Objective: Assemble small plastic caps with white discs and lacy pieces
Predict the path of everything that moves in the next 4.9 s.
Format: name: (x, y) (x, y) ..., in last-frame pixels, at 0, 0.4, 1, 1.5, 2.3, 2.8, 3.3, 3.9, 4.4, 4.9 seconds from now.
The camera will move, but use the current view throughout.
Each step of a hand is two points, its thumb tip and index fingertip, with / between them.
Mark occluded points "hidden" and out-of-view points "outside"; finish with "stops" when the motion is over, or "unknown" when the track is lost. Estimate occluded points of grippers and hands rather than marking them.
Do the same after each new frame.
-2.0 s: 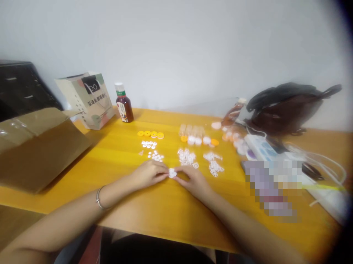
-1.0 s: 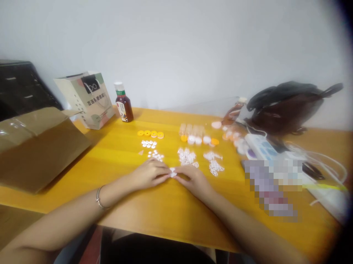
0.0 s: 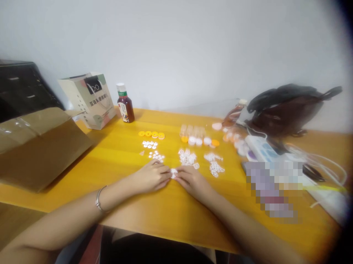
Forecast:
left hand: (170, 180)/(173, 178) (156, 157)/(158, 158) (151, 156)/(151, 158) (150, 156)/(149, 159) (170, 176)/(172, 174) (168, 176)/(173, 175) (167, 181)/(173, 179) (152, 154)/(154, 154) stops
right hand: (177, 177)/(174, 178) (178, 177)/(175, 174) (176, 178)/(176, 171) (173, 180)/(175, 170) (173, 182)/(172, 174) (173, 183)/(173, 174) (172, 184)/(173, 176) (172, 185)/(175, 175) (174, 183)/(173, 173) (175, 182)/(172, 175)

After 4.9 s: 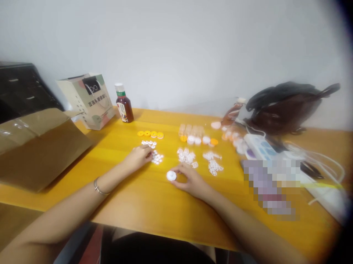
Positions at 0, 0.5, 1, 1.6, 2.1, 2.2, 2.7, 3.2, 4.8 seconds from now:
white round plastic cap: (171, 176) (172, 176) (172, 176) (172, 175) (173, 171) (173, 171) (175, 169) (175, 169) (173, 167)
left hand: (152, 155)/(153, 156) (169, 178)/(168, 178) (169, 177)/(171, 179) (167, 171)/(170, 171) (171, 174)/(169, 178) (171, 173)/(168, 178) (171, 174)/(174, 172) (172, 171)/(171, 170) (170, 166)/(169, 163)
right hand: (174, 181)/(171, 174) (174, 181)/(171, 173) (174, 181)/(171, 174) (173, 181)/(172, 173) (174, 177)/(174, 166) (174, 177)/(174, 167) (176, 168)/(177, 164) (175, 168)/(179, 169) (174, 175)/(176, 161)

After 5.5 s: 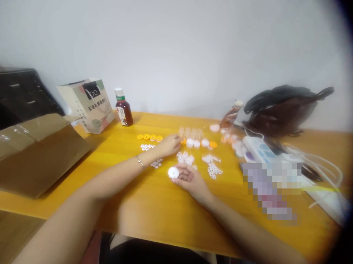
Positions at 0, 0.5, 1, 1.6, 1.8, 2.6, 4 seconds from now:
white round plastic cap: (173, 172) (178, 169) (179, 168) (179, 171) (179, 173) hidden hidden
orange round plastic cap: (183, 142) (177, 145) (169, 161) (174, 170) (174, 172) (173, 178) (172, 180)
left hand: (182, 144)/(183, 142) (174, 143)/(175, 146) (166, 162)/(169, 155) (172, 175)/(176, 164) (172, 178)/(178, 167) (169, 180)/(178, 176) (168, 183)/(179, 174)
right hand: (173, 180)/(175, 168) (177, 177)/(180, 165) (178, 175)/(182, 165) (176, 177)/(179, 168) (175, 178)/(177, 169) (173, 183)/(174, 174) (173, 184)/(170, 175)

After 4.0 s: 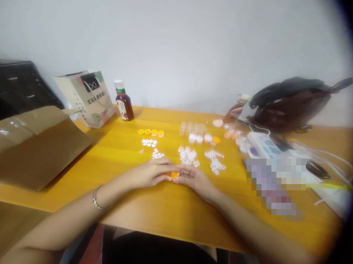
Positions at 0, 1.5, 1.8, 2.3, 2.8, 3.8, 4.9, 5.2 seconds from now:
orange round plastic cap: (174, 175) (174, 182) stops
left hand: (170, 178)/(182, 170) (174, 187)/(182, 179) (174, 188)/(182, 178) (176, 181)/(180, 170) (181, 149)/(184, 149) (173, 165)/(172, 162) (177, 168)/(175, 161) (174, 164)/(173, 161)
right hand: (176, 179)/(172, 170) (218, 144)/(219, 147) (186, 160)/(186, 163) (186, 161)/(188, 163) (185, 163)/(187, 164) (184, 164)/(186, 166) (182, 166)/(183, 167) (182, 165)/(183, 167)

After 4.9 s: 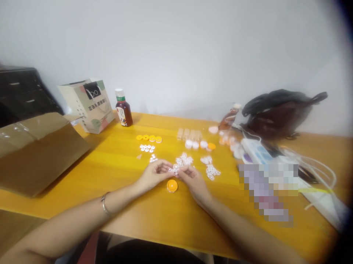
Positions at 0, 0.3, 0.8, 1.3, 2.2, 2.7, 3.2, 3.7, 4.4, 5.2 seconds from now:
left hand: (174, 173)/(172, 167) (171, 170)/(170, 166) (171, 169)/(171, 163) (172, 170)/(174, 167) (172, 171)/(173, 167) (173, 170)/(173, 168) (172, 169)/(172, 167) (173, 169)/(176, 165) (177, 154)/(179, 156) (186, 148)/(187, 147)
right hand: (178, 171)/(179, 172) (178, 171)/(179, 173) (179, 170)/(180, 171) (176, 173)/(176, 170) (176, 172)/(175, 172) (175, 172)/(174, 172) (178, 171)/(176, 172) (174, 176)/(177, 169) stops

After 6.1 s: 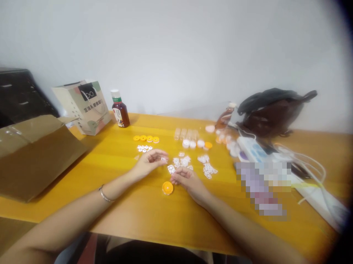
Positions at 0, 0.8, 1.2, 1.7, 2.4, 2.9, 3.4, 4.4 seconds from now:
orange round plastic cap: (168, 188) (168, 188) (168, 188) (168, 188) (168, 188) (170, 178) (171, 177) (172, 174)
left hand: (166, 162)/(167, 155) (168, 174)/(174, 170) (168, 173)/(175, 168) (170, 169)/(172, 165) (170, 166)/(170, 167) (171, 172)/(171, 172) (171, 176)/(171, 175) (172, 140)/(171, 137)
right hand: (173, 175)/(175, 176) (172, 178)/(174, 178) (172, 179)/(173, 179) (174, 172)/(175, 176) (170, 182)/(173, 174) (170, 182)/(170, 176) (169, 181)/(168, 175) (170, 178)/(172, 171)

